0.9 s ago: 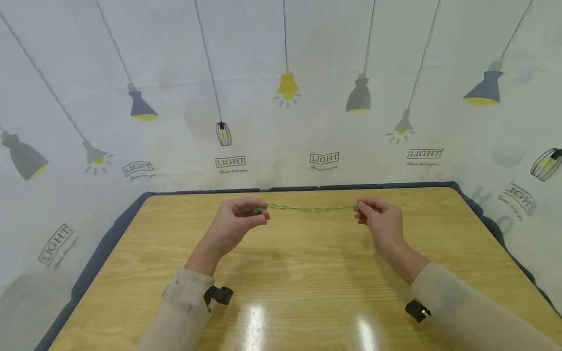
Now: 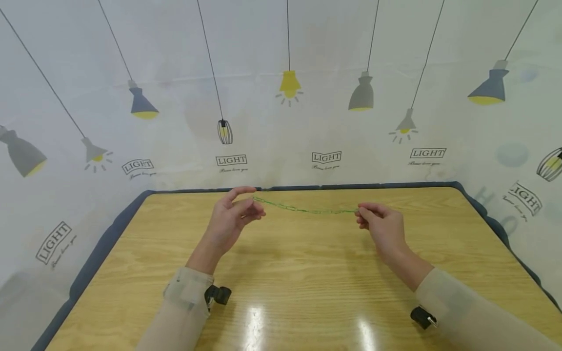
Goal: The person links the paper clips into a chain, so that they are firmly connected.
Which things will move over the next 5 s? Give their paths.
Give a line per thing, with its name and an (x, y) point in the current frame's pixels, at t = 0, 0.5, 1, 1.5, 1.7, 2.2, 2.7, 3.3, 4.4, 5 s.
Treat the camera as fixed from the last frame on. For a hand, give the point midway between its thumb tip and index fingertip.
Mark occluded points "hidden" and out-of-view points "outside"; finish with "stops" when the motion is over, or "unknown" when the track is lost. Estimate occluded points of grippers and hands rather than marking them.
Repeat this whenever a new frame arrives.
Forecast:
green paper clip chain: (306, 211) (305, 216) (309, 217) (306, 232) (308, 231) (303, 234) (301, 227) (301, 227) (305, 235) (308, 241)
left hand: (257, 194) (257, 197) (266, 198) (279, 204) (283, 205) (294, 206) (300, 207) (303, 209) stops
right hand: (357, 205) (352, 206) (350, 203) (342, 201) (338, 200) (318, 201) (309, 202) (310, 204) (309, 212) (317, 228)

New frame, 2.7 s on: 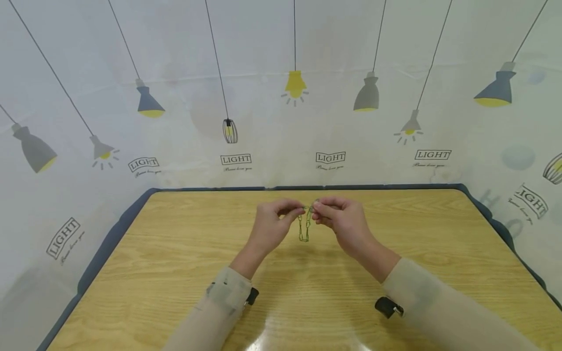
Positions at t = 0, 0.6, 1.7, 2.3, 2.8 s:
green paper clip chain: (305, 226) (305, 227) (309, 234) (312, 241) (319, 243)
left hand: (304, 207) (307, 209) (308, 209) (307, 213) (310, 228)
right hand: (313, 202) (314, 204) (313, 212) (321, 228) (325, 227)

